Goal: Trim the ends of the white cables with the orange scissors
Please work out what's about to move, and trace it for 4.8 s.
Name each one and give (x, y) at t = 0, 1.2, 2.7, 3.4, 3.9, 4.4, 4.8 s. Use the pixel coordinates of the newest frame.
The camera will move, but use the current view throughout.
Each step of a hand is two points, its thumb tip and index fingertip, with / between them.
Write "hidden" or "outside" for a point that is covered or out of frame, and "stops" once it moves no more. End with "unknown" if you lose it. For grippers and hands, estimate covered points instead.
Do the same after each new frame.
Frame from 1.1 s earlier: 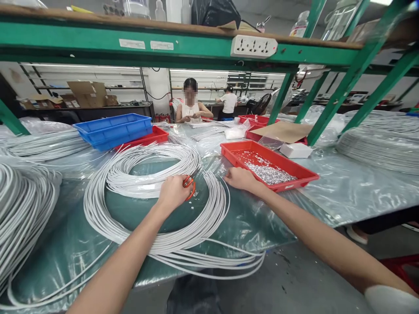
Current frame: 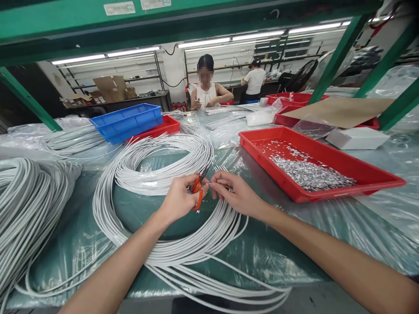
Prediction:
orange scissors: (198, 188) (198, 186) (203, 193) (203, 193) (204, 195) stops
left hand: (212, 189)/(207, 191) (207, 183)/(201, 193) (214, 194)/(197, 200) (212, 194)/(196, 199) (214, 195)/(197, 202) (214, 195)/(195, 203) (217, 195)/(200, 207)
right hand: (210, 183)/(212, 188) (212, 181)/(212, 187) (217, 173)/(215, 184) (216, 175)/(215, 186) (215, 178)/(215, 189) stops

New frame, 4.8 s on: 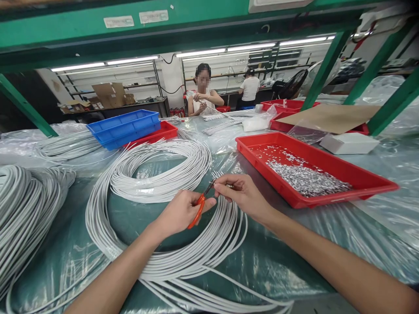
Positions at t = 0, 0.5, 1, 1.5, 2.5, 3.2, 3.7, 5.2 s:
orange scissors: (200, 204) (200, 204) (200, 205) (201, 204) (193, 192) (190, 191) (192, 192) (193, 198)
single white cable: (247, 229) (247, 229) (248, 229) (248, 232) (245, 236) (245, 235) (243, 234) (250, 242)
left hand: (215, 202)/(197, 215) (214, 202)/(197, 215) (217, 201)/(209, 217) (217, 201)/(203, 219) (208, 191)/(207, 193) (210, 188)/(206, 198) (209, 194)/(206, 191) (211, 197)/(207, 197)
right hand: (213, 185)/(214, 191) (214, 181)/(213, 191) (214, 184)/(213, 188) (218, 181)/(215, 184) (211, 189)/(208, 197) (210, 191)/(207, 195) (210, 189)/(208, 190) (208, 189)/(213, 202)

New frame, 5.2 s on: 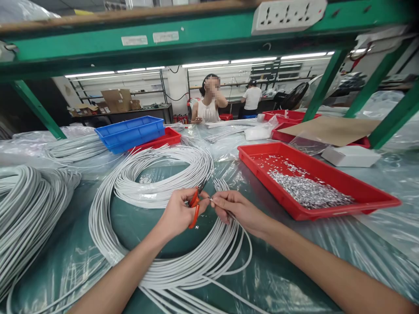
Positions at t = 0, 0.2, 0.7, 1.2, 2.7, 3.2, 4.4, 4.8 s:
orange scissors: (195, 204) (195, 203) (195, 202) (193, 201) (204, 210) stops
single white cable: (251, 251) (252, 251) (254, 251) (253, 251) (256, 246) (255, 246) (254, 242) (253, 246)
left hand: (213, 204)/(209, 204) (213, 202)/(210, 199) (213, 198)/(207, 204) (214, 198)/(207, 206) (219, 213)/(196, 215) (219, 213)/(198, 216) (219, 212)/(200, 222) (219, 210)/(204, 226)
right hand: (211, 197)/(215, 209) (210, 196)/(213, 208) (211, 194)/(212, 203) (212, 197)/(211, 201) (220, 192)/(225, 204) (220, 192)/(222, 205) (218, 191)/(221, 200) (221, 191)/(218, 196)

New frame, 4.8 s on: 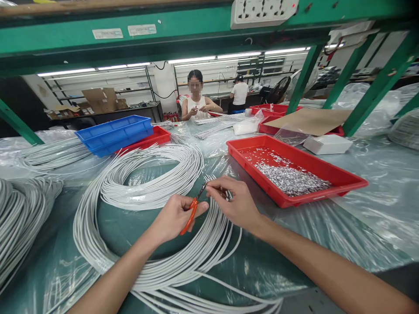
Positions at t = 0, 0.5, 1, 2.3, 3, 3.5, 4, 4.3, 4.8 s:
orange scissors: (193, 208) (192, 208) (192, 210) (191, 210) (183, 201) (180, 199) (182, 201) (182, 201) (185, 200)
left hand: (208, 206)/(194, 224) (206, 208)/(188, 216) (208, 206)/(191, 219) (206, 208)/(184, 219) (203, 195)/(197, 209) (203, 197)/(198, 196) (203, 200)/(199, 198) (200, 197)/(199, 201) (200, 201)/(197, 202)
right hand: (208, 187)/(206, 192) (206, 186)/(206, 198) (205, 188)/(205, 199) (205, 189)/(207, 198) (207, 185)/(206, 194) (202, 193)/(202, 202) (201, 193)/(201, 202) (200, 195)/(202, 208) (198, 195)/(202, 210)

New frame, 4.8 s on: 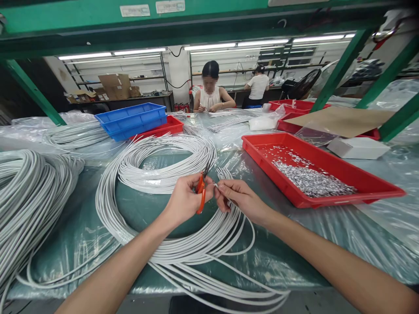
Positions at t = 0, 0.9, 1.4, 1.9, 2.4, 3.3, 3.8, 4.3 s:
orange scissors: (202, 188) (201, 190) (200, 186) (199, 187) (201, 186) (208, 193) stops
single white cable: (254, 235) (254, 228) (254, 230) (255, 230) (253, 228) stops
left hand: (217, 190)/(213, 191) (202, 195)/(197, 199) (217, 186)/(214, 186) (219, 186)/(215, 185) (215, 184)/(207, 190) (217, 194)/(201, 199) (220, 198)/(199, 202) (222, 198)/(200, 203)
right hand: (217, 184)/(218, 199) (222, 174)/(223, 180) (217, 182)/(216, 193) (217, 187)/(214, 195) (220, 180)/(215, 188) (225, 178)/(225, 190) stops

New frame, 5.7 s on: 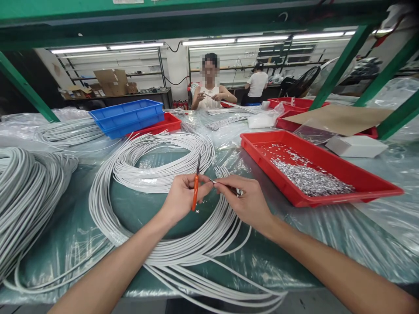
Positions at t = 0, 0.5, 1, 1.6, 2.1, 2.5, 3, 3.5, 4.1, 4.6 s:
orange scissors: (196, 186) (195, 185) (197, 185) (197, 185) (198, 184) (197, 184) (192, 182) (191, 182) (203, 185) (205, 187)
single white cable: (249, 234) (249, 235) (248, 233) (250, 231) (250, 231) (251, 231) (249, 231) (250, 231) (251, 225) (252, 225)
left hand: (220, 186)/(212, 187) (219, 186)/(210, 188) (217, 189)/(209, 190) (202, 187)/(202, 190) (211, 185)/(208, 188) (216, 184)/(209, 190) (213, 182)/(204, 190) (211, 179)/(207, 188) (209, 185)/(194, 194) (210, 188)/(195, 198)
right hand: (217, 183)/(211, 187) (216, 185)/(209, 186) (215, 183)/(212, 192) (216, 178)/(213, 186) (216, 181)/(214, 191) (214, 185)/(214, 196) (214, 187)/(209, 180) (217, 185)/(203, 181) (222, 174)/(214, 170) (223, 173)/(215, 169)

